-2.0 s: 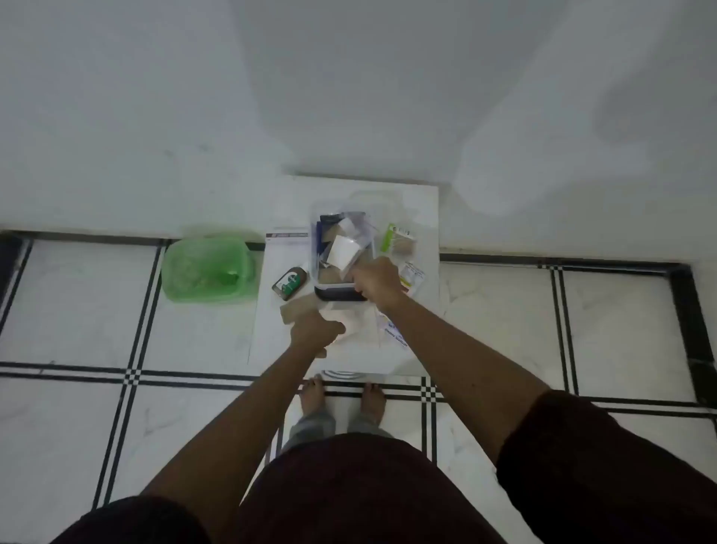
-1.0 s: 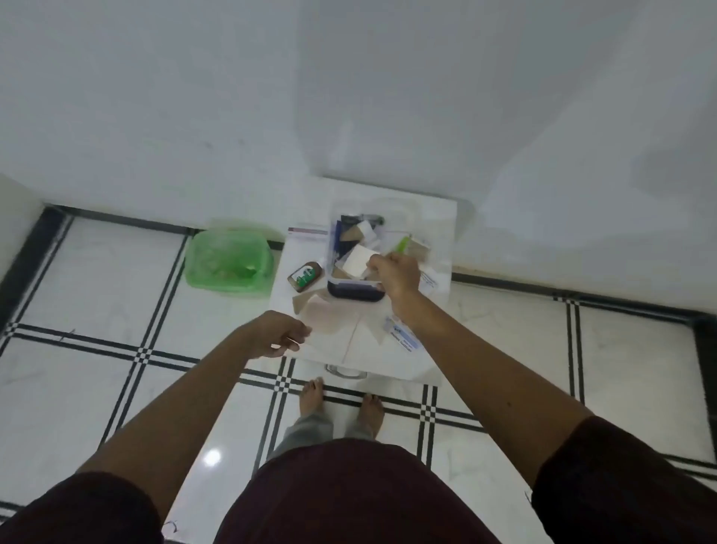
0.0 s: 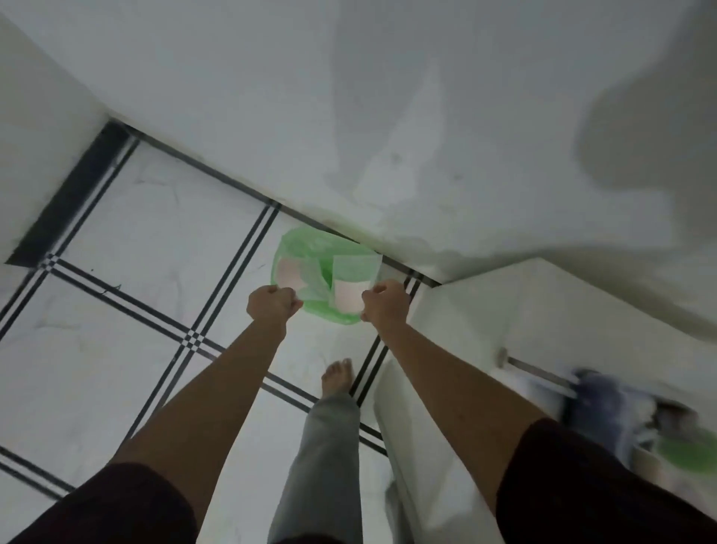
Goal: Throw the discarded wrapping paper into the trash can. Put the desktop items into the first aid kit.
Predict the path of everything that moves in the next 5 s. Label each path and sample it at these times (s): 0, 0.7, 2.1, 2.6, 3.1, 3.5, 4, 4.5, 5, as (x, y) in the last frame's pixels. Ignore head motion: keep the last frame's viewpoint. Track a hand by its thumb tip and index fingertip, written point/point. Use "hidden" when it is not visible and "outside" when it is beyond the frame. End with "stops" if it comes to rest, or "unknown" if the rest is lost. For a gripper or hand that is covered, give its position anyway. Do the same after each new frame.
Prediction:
cotton swab jar with green lid: (690, 458) (690, 458) (693, 452) (712, 420) (663, 400) (632, 388) (648, 403) stops
slim white box with dark red stripe: (540, 374) (540, 374) (559, 383) (540, 349) (651, 463) (636, 447) (620, 429) stops
left hand: (290, 298)/(285, 294) (327, 299)/(322, 286) (549, 404)/(564, 374) (533, 369)/(539, 344) (641, 477)/(663, 470) (628, 443)/(633, 438) (615, 434)/(600, 418) (511, 463)/(499, 428) (513, 451)/(496, 418)
right hand: (368, 298)/(369, 296) (373, 311)/(375, 308) outside outside (708, 442)/(705, 393) (676, 428)/(664, 407) outside (649, 543)/(690, 531) (639, 538)/(662, 522)

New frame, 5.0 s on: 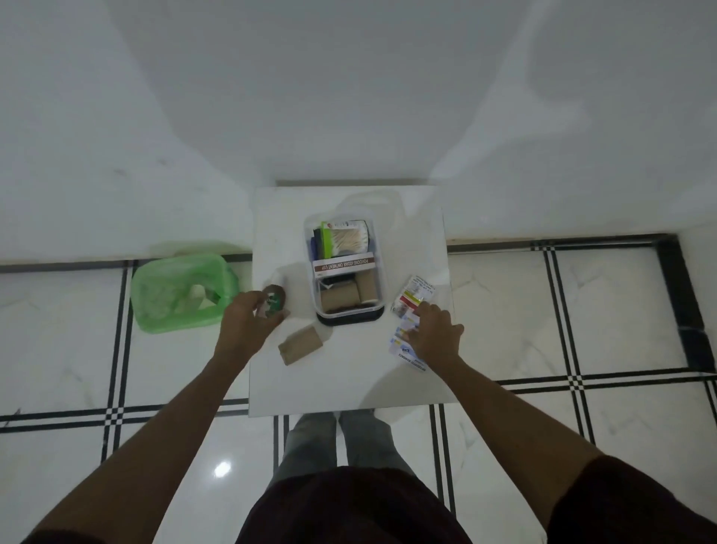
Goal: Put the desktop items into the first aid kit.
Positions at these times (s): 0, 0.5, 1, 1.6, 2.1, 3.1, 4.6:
brown bottle with green label: (272, 298) (280, 294) (338, 274) (355, 298) (342, 296) hidden hidden
blue and white adhesive bandage strips: (408, 343) (409, 343) (417, 334) (421, 294) (334, 273) (354, 269) (354, 269)
tan bandage roll: (300, 344) (300, 344) (300, 344) (300, 344) (301, 344) (359, 291) (332, 296)
silver pill strip with red and yellow band: (413, 297) (413, 297) (413, 297) (413, 297) (413, 297) (415, 299) (343, 268)
left hand: (281, 319)/(265, 305) (291, 308)/(276, 311) (342, 282)/(334, 265) (339, 296)/(336, 296) (302, 358)/(286, 335) (347, 311)/(342, 278) (318, 287)/(314, 277)
right hand: (406, 328)/(421, 310) (406, 328)/(422, 313) (419, 327)/(422, 328) (421, 276)/(427, 278) (339, 265)/(341, 267) (424, 290)/(426, 275) (355, 264)/(368, 253)

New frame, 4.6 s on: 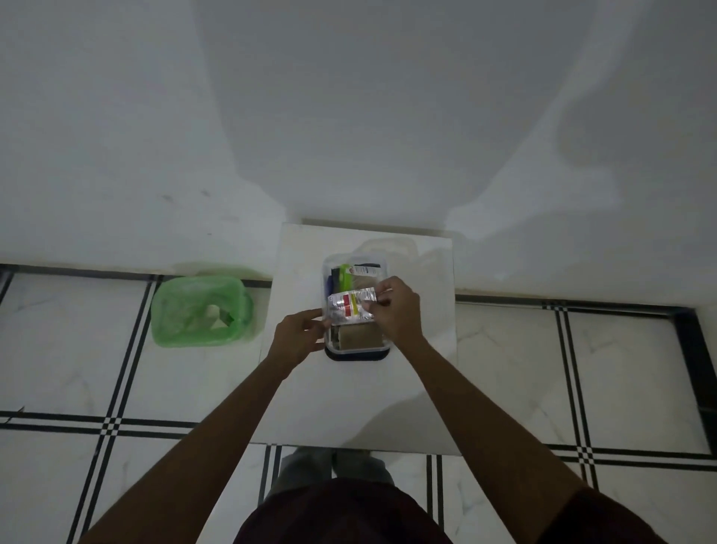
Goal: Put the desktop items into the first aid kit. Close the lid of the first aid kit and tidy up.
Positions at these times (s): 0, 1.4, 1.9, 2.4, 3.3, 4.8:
silver pill strip with red and yellow band: (353, 306) (328, 309) (328, 309) hidden hidden hidden
clear plastic first aid box: (356, 305) (336, 313) (342, 306) hidden hidden hidden
black lid with first aid label: (357, 354) (370, 307) (390, 304) (352, 302) stops
left hand: (328, 321)/(325, 312) (303, 331)/(310, 309) (309, 325)/(318, 303) (305, 320)/(309, 304) (315, 318)/(309, 311) (319, 290)/(316, 306)
right hand: (364, 303)/(378, 294) (374, 319)/(380, 325) (394, 297)/(401, 288) (311, 310)/(319, 306) (380, 304)/(386, 314) (383, 299)/(383, 311)

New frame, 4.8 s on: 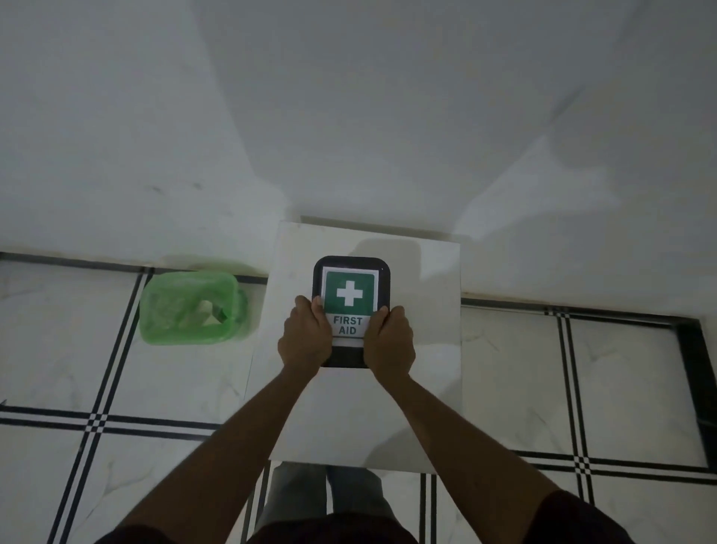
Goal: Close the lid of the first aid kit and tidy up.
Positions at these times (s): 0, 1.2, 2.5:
left hand: (317, 296)/(313, 313) (343, 281)/(332, 256) (331, 321)/(323, 290)
right hand: (385, 307)/(385, 320) (354, 287)/(379, 263) (364, 314)/(374, 289)

